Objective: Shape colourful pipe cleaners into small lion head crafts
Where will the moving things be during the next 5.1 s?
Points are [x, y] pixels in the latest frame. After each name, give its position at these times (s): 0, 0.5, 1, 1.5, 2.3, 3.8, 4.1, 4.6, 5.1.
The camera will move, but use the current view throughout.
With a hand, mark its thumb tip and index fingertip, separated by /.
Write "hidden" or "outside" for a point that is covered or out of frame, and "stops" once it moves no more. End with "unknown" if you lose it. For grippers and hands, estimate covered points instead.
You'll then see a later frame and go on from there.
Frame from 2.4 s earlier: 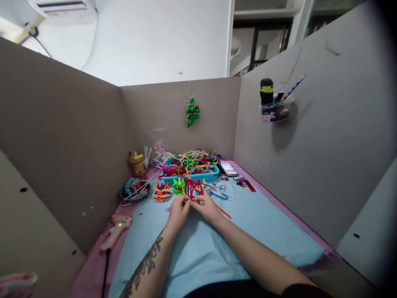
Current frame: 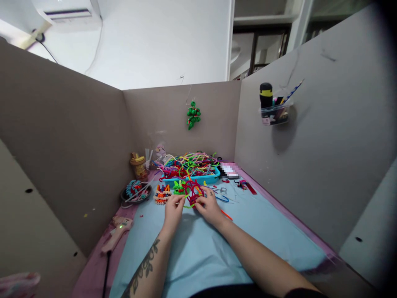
red and multicoloured woven pipe cleaner lion head: [194, 195] [192, 196] [193, 196] [193, 196] [196, 191] [194, 193] [193, 192] [186, 189] [187, 193]
left hand: [185, 198]/[186, 198] [187, 202]/[188, 200] [191, 203]/[194, 203] [189, 201]/[192, 203] [193, 201]/[191, 195] [192, 204]/[196, 201] [192, 203]/[195, 205] [185, 198]/[188, 203] [185, 199]/[187, 204]
right hand: [197, 203]/[196, 205] [194, 206]/[192, 208] [196, 205]/[192, 206] [194, 206]/[192, 209] [197, 195]/[198, 198] [194, 202]/[198, 204] [194, 200]/[196, 202] [202, 197]/[202, 203] [207, 191]/[204, 199]

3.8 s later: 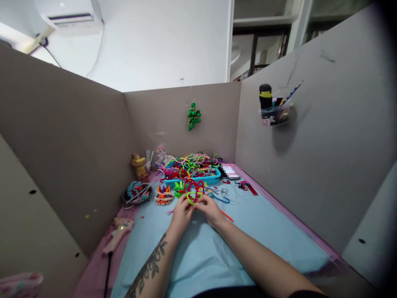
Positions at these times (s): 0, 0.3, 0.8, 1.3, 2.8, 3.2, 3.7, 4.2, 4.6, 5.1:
red and multicoloured woven pipe cleaner lion head: [194, 194] [194, 193] [187, 190] [188, 194] [190, 195] [189, 197] stops
left hand: [193, 205]/[196, 202] [192, 204]/[196, 206] [186, 199]/[188, 204] [185, 200]/[187, 205] [190, 199]/[183, 191] [189, 199]/[187, 193] [189, 197]/[185, 194] [190, 198]/[188, 196] [185, 196]/[187, 197] [190, 198]/[189, 199]
right hand: [194, 203]/[198, 205] [195, 201]/[196, 203] [202, 198]/[203, 205] [208, 192]/[204, 200] [200, 200]/[197, 200] [199, 206]/[191, 207] [194, 208]/[191, 209] [195, 207]/[193, 210] [198, 206]/[193, 205] [196, 206]/[195, 210]

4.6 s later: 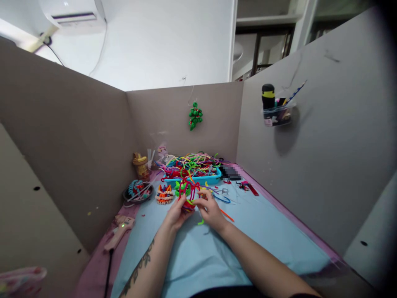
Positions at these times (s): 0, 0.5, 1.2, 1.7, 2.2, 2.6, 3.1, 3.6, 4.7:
red and multicoloured woven pipe cleaner lion head: [189, 199] [191, 198] [192, 197] [188, 196] [190, 198] [190, 201] [194, 200] [190, 207] [198, 197]
right hand: [199, 205]/[194, 204] [197, 205]/[196, 209] [196, 204]/[194, 205] [196, 206]/[194, 209] [195, 204]/[194, 208] [198, 205]/[195, 199] [200, 200]/[198, 195] [199, 202]/[197, 202] [204, 193]/[204, 197]

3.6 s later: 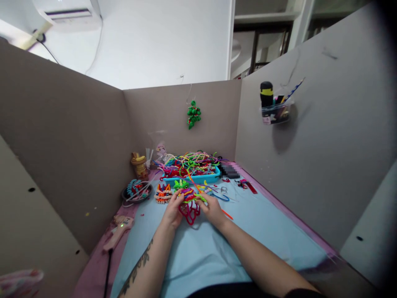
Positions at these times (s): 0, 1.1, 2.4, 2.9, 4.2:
red and multicoloured woven pipe cleaner lion head: [189, 205] [196, 196] [191, 198] stops
right hand: [198, 201]/[195, 201] [202, 191]/[202, 195] [197, 199]/[198, 199] stops

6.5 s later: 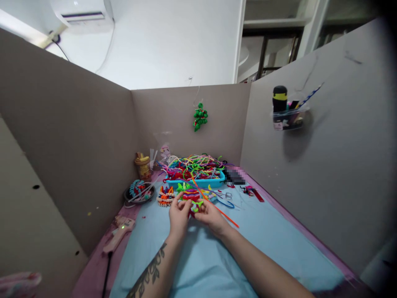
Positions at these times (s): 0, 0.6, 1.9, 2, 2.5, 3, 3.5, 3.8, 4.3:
left hand: [192, 200]/[183, 192] [192, 200]/[183, 193] [193, 201]/[186, 194] [193, 201]/[186, 194] [191, 200]/[186, 195] [196, 202]/[188, 195] stops
right hand: [195, 216]/[196, 203] [199, 204]/[197, 202] [204, 200]/[206, 205] [203, 201]/[205, 206] [202, 203]/[200, 204] [203, 203]/[201, 205] [205, 204]/[202, 208] [204, 204]/[200, 206] [204, 206]/[199, 203]

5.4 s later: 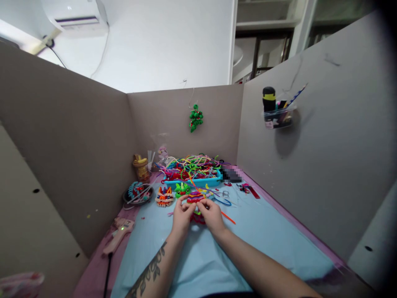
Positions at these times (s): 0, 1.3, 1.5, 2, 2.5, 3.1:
left hand: [196, 203]/[189, 197] [189, 201]/[181, 194] [189, 201]/[181, 194] [190, 200]/[183, 193] stops
right hand: [198, 202]/[199, 207] [205, 200]/[204, 203] [213, 190]/[212, 194] [195, 203]/[194, 204] [197, 201]/[200, 205] [201, 196]/[203, 201]

